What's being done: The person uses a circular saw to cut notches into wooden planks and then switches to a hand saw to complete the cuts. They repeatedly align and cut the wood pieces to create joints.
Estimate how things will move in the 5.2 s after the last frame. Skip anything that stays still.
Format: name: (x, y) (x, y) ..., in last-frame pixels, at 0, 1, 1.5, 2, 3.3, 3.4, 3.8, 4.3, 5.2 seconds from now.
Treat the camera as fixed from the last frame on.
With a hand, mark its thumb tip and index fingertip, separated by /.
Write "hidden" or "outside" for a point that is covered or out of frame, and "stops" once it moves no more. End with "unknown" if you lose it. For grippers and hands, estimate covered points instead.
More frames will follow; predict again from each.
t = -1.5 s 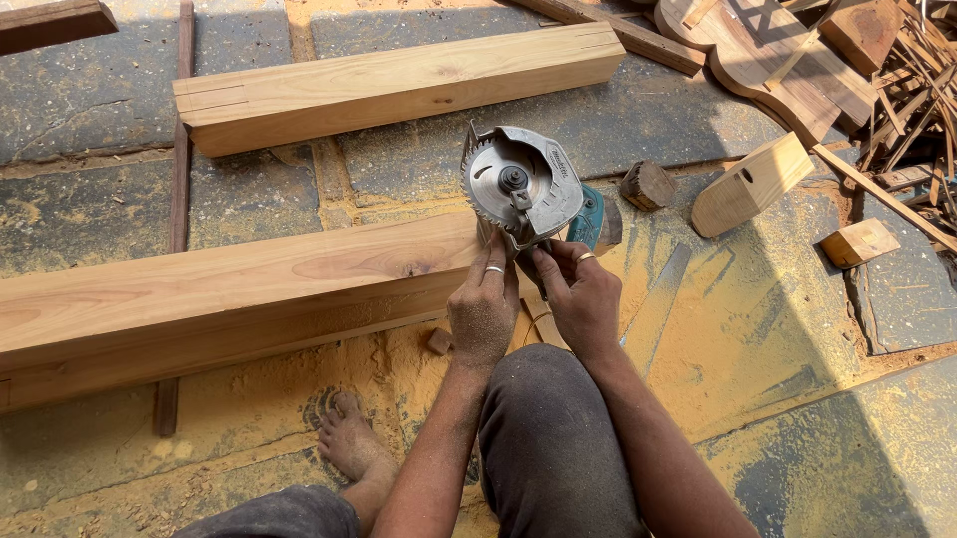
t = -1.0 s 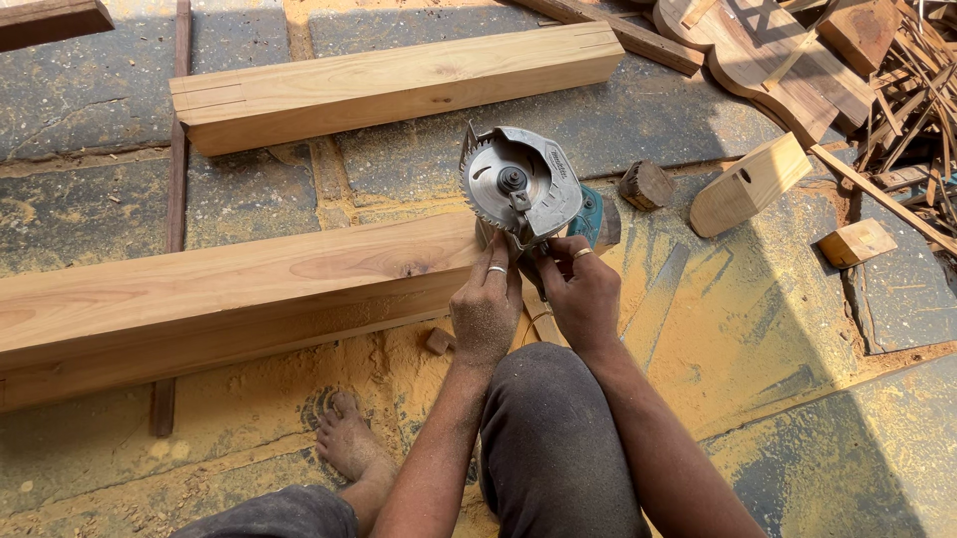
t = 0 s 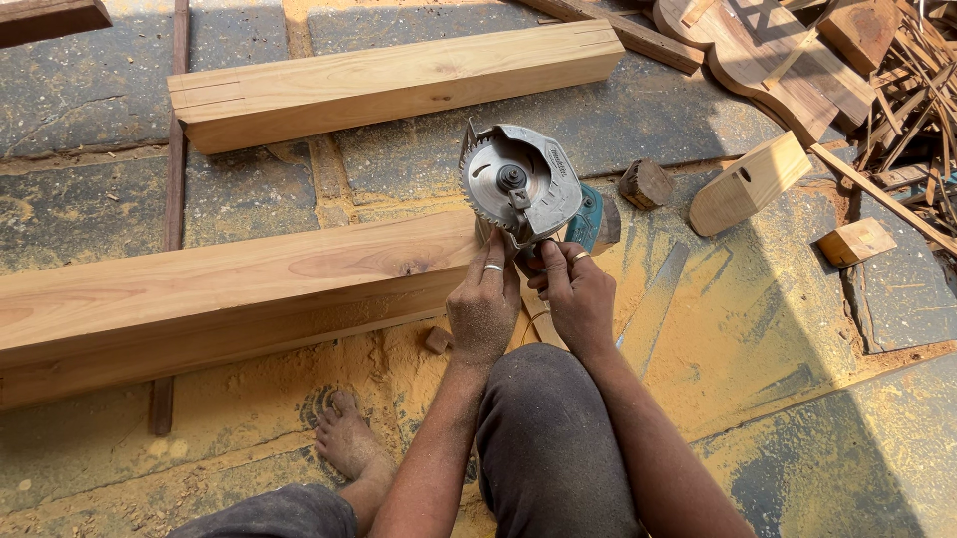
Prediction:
teal and silver circular saw: (535, 196) (537, 196) (535, 195) (531, 197) (619, 273) (620, 276) (603, 270) (597, 265) (587, 245)
left hand: (510, 267)/(492, 230) (511, 270)/(494, 230) (512, 266)/(495, 231) (512, 266)/(494, 232) (438, 252)/(391, 219) stops
right hand: (547, 247)/(538, 256) (561, 237)/(530, 258) (529, 257)/(558, 243) (531, 250)/(553, 252) (640, 265)/(635, 239) (633, 270)/(626, 248) (625, 269)/(623, 260) (622, 262)/(615, 246) (614, 241)/(608, 229)

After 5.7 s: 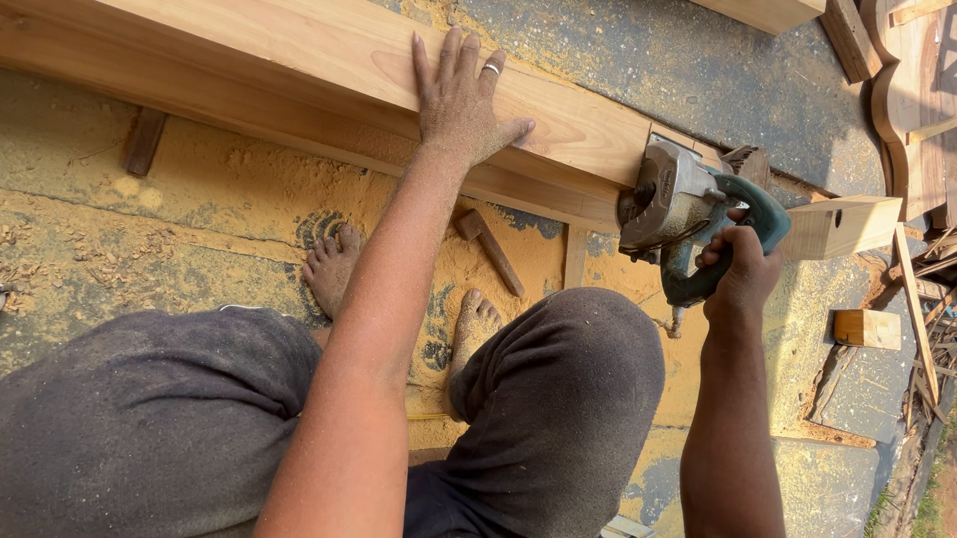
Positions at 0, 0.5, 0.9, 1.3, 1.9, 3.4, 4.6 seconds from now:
teal and silver circular saw: (695, 215) (691, 209) (694, 202) (696, 194) (700, 179) (704, 142) (735, 153)
left hand: (529, 129)/(496, 51) (534, 108)/(497, 56) (535, 108)/(498, 56) (536, 110)/(499, 60) (536, 112)/(500, 60) (533, 116)/(498, 63) (517, 171)/(510, 54)
right hand: (730, 230)/(731, 214) (727, 224)/(729, 216) (730, 219)/(729, 201) (734, 208)/(733, 194) (737, 193)/(737, 173) (745, 147)/(744, 131) (761, 148)/(757, 135)

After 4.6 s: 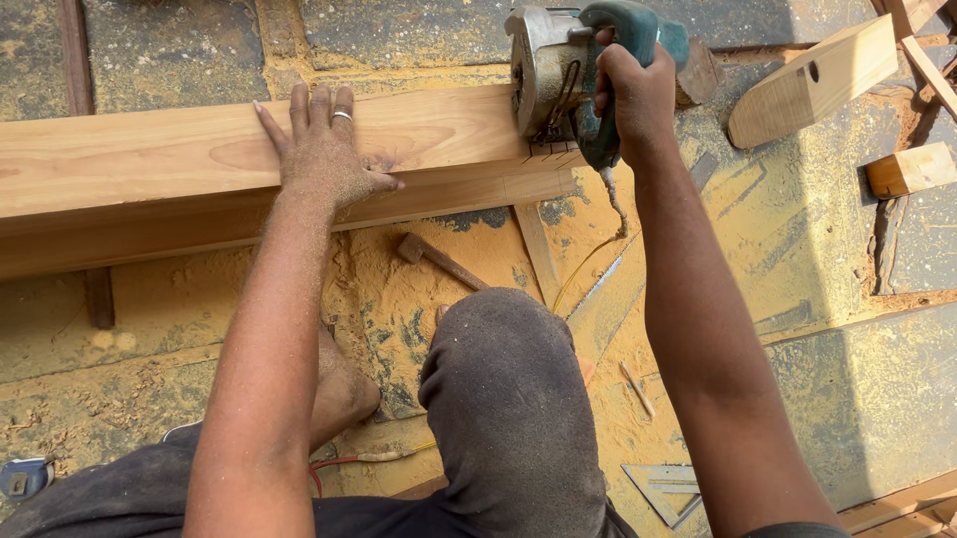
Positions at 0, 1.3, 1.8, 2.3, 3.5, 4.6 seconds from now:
teal and silver circular saw: (586, 75) (661, 221) (657, 203) (650, 191) (653, 137) (650, 107)
left hand: (402, 190)/(339, 87) (397, 197)/(337, 101) (392, 198)/(332, 95) (400, 200)/(335, 99) (472, 192)/(449, 93) (476, 191)/(450, 91)
right hand: (606, 58)/(600, 45) (694, 228)/(691, 208) (689, 212)/(683, 188) (677, 202)/(674, 180) (682, 131)/(677, 125) (681, 92)/(674, 74)

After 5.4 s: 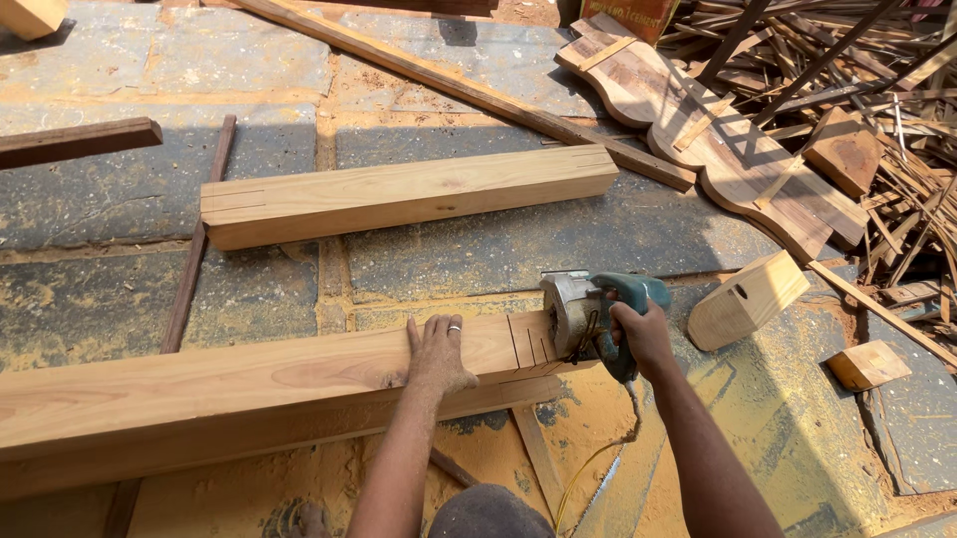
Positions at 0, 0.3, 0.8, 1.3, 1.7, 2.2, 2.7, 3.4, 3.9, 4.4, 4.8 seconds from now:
teal and silver circular saw: (598, 315) (599, 323) (636, 433) outside outside outside outside stops
hand saw with orange handle: (625, 478) (625, 478) (625, 478) (625, 478) (625, 478) (625, 478) (625, 478) (710, 488) outside outside (839, 439)
left hand: (478, 391)/(454, 316) (476, 393)/(454, 319) (474, 387)/(453, 315) (463, 399)/(436, 321) (441, 412)/(421, 330) (442, 418)/(425, 338) (450, 436)/(437, 354) (467, 401)/(449, 349) (468, 395)/(448, 345) (476, 383)/(453, 335) (563, 362)/(541, 312)
right hand: (616, 306)/(610, 297) (613, 314)/(609, 304) (670, 438)/(660, 420) outside outside outside outside outside outside unknown

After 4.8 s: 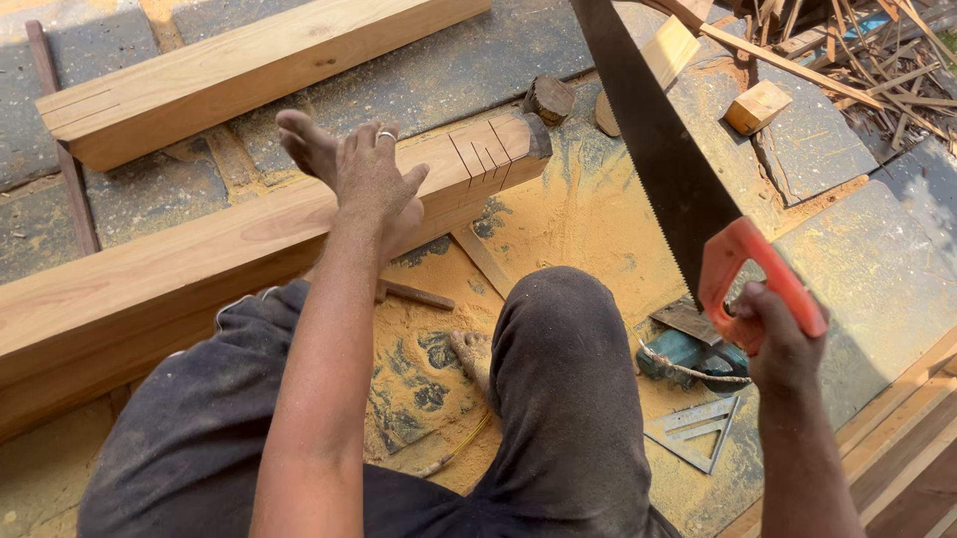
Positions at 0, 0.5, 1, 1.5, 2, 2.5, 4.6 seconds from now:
hand saw with orange handle: (685, 179) (555, 218) (567, 268) (506, 160) (508, 156) (565, 222) (520, 171)
left hand: (424, 179)/(389, 135) (494, 192)/(453, 123) (485, 183)/(452, 122) (490, 193)/(457, 135) (496, 202)/(461, 144) (495, 203)/(459, 146) (494, 197)/(470, 153)
right hand: (764, 292)/(760, 298) (616, 297)/(619, 273) (626, 336)/(629, 336) (554, 212)/(551, 227) (570, 211)/(564, 234) (605, 240)/(595, 261) (565, 205)/(558, 226)

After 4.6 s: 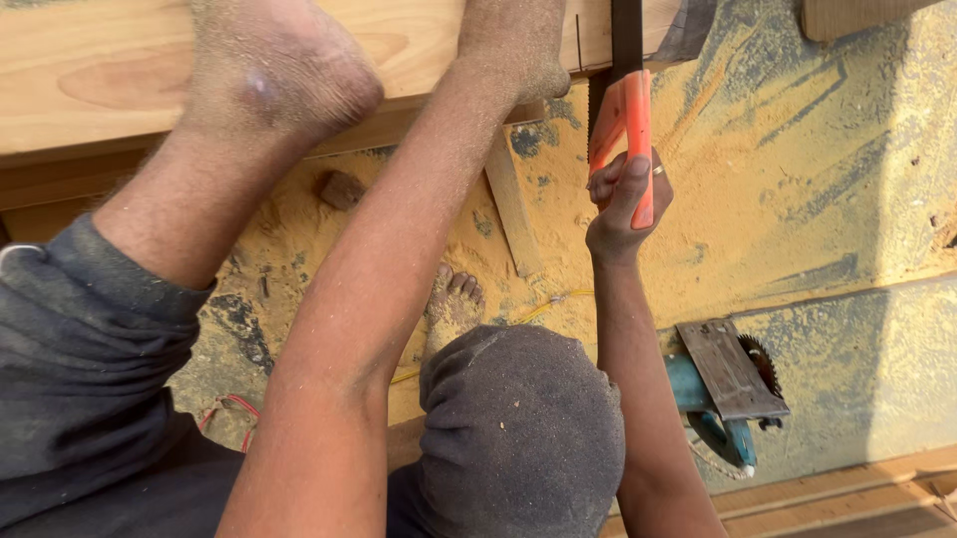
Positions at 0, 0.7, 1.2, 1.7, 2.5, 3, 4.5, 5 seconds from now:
hand saw with orange handle: (625, 52) (606, 26) (604, 185) (606, 257) (585, 174) (599, 229) (669, 59) (704, 170)
left hand: (547, 101)/outside (529, 108)/outside (519, 70)/outside (521, 100)/outside (534, 108)/outside (550, 114)/outside (570, 107)/outside (558, 141)/outside
right hand: (642, 203)/(613, 213) (615, 184)/(591, 200) (611, 278)/(590, 280) (627, 278)/(600, 290) (622, 301)/(602, 309) (612, 294)/(590, 303) (672, 306)/(625, 292) unknown

